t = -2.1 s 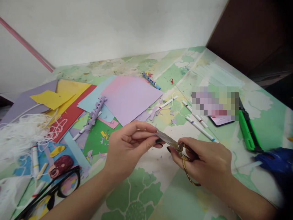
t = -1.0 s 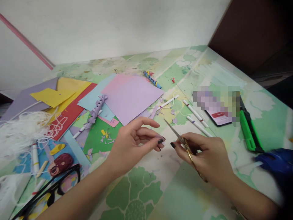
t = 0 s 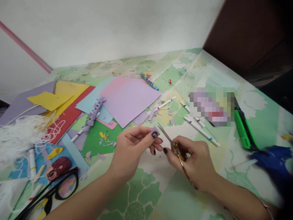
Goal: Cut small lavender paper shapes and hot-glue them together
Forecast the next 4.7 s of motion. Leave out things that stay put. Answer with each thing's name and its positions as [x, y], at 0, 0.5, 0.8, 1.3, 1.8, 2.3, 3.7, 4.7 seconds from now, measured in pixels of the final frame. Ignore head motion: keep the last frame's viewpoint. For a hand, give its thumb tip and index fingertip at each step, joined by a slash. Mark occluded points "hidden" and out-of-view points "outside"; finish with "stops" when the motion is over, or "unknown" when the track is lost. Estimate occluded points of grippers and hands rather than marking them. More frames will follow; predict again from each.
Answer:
tiny lavender paper cutout: [154, 130] [153, 130] [154, 131] [154, 130] [153, 131] [153, 131] [150, 135] [152, 133]
left hand: [156, 133]/[157, 134] [156, 134]/[158, 135] [157, 134]/[158, 134] [154, 134]/[156, 135] [153, 131]/[154, 131] [150, 131]/[152, 129] [145, 134]/[154, 132] [149, 136]/[151, 138]

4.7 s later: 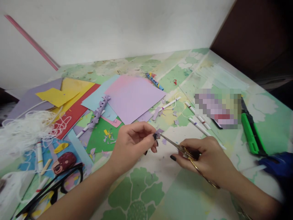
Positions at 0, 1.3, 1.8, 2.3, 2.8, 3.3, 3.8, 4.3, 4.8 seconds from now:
tiny lavender paper cutout: [158, 133] [162, 133] [162, 133] [163, 133] [165, 136] [164, 137] [163, 138] [164, 139] [165, 140]
left hand: [155, 136]/[157, 138] [164, 136]/[164, 141] [165, 136]/[165, 141] [162, 135]/[163, 141] [165, 138]/[166, 145] [162, 138]/[164, 141] [161, 137]/[163, 139] [163, 140]/[164, 141] [163, 142]/[165, 143]
right hand: [173, 154]/[186, 163] [172, 154]/[185, 162] [172, 152]/[186, 163] [172, 152]/[186, 162] [172, 153]/[183, 162] [171, 151]/[186, 161] [171, 151]/[185, 160] [172, 153]/[182, 161] [172, 149]/[180, 154]

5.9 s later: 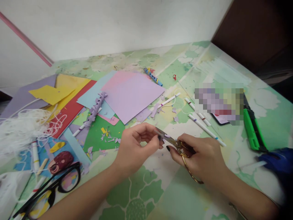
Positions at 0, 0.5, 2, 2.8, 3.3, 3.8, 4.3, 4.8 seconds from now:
gold-handled scissors: [179, 145] [178, 145] [178, 145] [179, 145] [179, 144] [178, 136] [173, 134] [174, 133]
tiny lavender paper cutout: [162, 137] [162, 138] [162, 138] [160, 137] [160, 135] [158, 131] [164, 138] [170, 145]
left hand: [158, 139]/[162, 137] [159, 140]/[162, 138] [161, 142]/[165, 139] [161, 138]/[165, 137] [160, 137]/[163, 135] [158, 132]/[160, 131] [162, 136]/[162, 136] [167, 141]/[165, 145]
right hand: [172, 146]/[181, 152] [171, 145]/[181, 151] [172, 145]/[179, 151] [172, 144]/[182, 151] [174, 144]/[184, 152] [181, 141]/[185, 144] [179, 138]/[174, 141] [173, 140]/[173, 151]

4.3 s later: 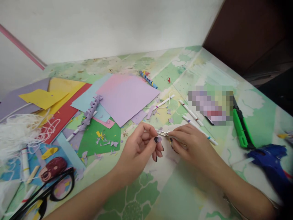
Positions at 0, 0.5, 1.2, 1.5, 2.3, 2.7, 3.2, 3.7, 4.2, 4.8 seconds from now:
tiny lavender paper cutout: [158, 139] [164, 146] [164, 145] [165, 146] [165, 145] [164, 144] [162, 142] [158, 138] [148, 129] [145, 130]
left hand: [156, 137]/[156, 137] [161, 142]/[159, 146] [162, 143]/[159, 147] [162, 142]/[159, 147] [166, 145]/[169, 146] [164, 144]/[165, 146] [163, 145]/[163, 146] [158, 139]/[157, 139] [144, 132]/[146, 132] [140, 133]/[140, 134]
right hand: [173, 139]/[168, 142] [166, 141]/[167, 151] [166, 143]/[167, 150] [165, 144]/[167, 150] [166, 139]/[168, 149] [168, 138]/[172, 147] [165, 143]/[166, 147] [169, 138]/[169, 140] [172, 134]/[170, 133] [174, 140]/[176, 141]

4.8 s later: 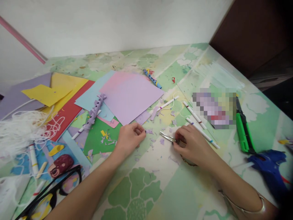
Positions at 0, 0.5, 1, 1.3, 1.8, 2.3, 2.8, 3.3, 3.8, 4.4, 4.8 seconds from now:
gold-handled scissors: [173, 140] [176, 143] [174, 143] [200, 154] stops
lavender paper scrap strip: [154, 113] [154, 113] [155, 112] [161, 119] [160, 145] [162, 149] [158, 153] [160, 149] [159, 148] stops
left hand: [144, 134]/[144, 135] [129, 126]/[128, 124] [155, 118]/[154, 116] [157, 124]/[157, 124] [160, 154]/[157, 151] [153, 153]/[151, 150] [156, 159]/[161, 161] [156, 157]/[159, 159] [160, 159]/[157, 157] [161, 158]/[160, 155] [160, 156]/[157, 155]
right hand: [177, 142]/[179, 143] [180, 143]/[184, 146] [173, 140]/[183, 146] [177, 136]/[174, 133] [165, 153]/[161, 150] [166, 154]/[164, 148] [163, 156]/[160, 157] [162, 155]/[164, 156] [160, 153]/[163, 154] stops

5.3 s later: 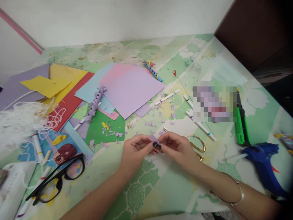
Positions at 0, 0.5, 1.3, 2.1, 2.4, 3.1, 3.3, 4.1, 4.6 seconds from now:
gold-handled scissors: [197, 144] [197, 144] [197, 144] [197, 144] [197, 144] [180, 139] [181, 140] [174, 148] [174, 151]
lavender paper scrap strip: [153, 139] [153, 139] [155, 140] [156, 140] [156, 145] [148, 146] [148, 146] [142, 144] [142, 146]
left hand: [158, 142]/[156, 142] [158, 143]/[158, 145] [156, 144]/[158, 149] [155, 148]/[155, 150] [153, 141]/[156, 148] [146, 141]/[147, 139] [147, 141]/[149, 138] [143, 138]/[146, 134] [144, 139]/[148, 136]
right hand: [158, 145]/[158, 145] [159, 145]/[160, 147] [161, 146]/[159, 148] [163, 147]/[161, 149] [166, 144]/[160, 145] [187, 141]/[189, 139] [190, 146]/[188, 140] [169, 161]/[174, 158] [171, 166]/[175, 162]

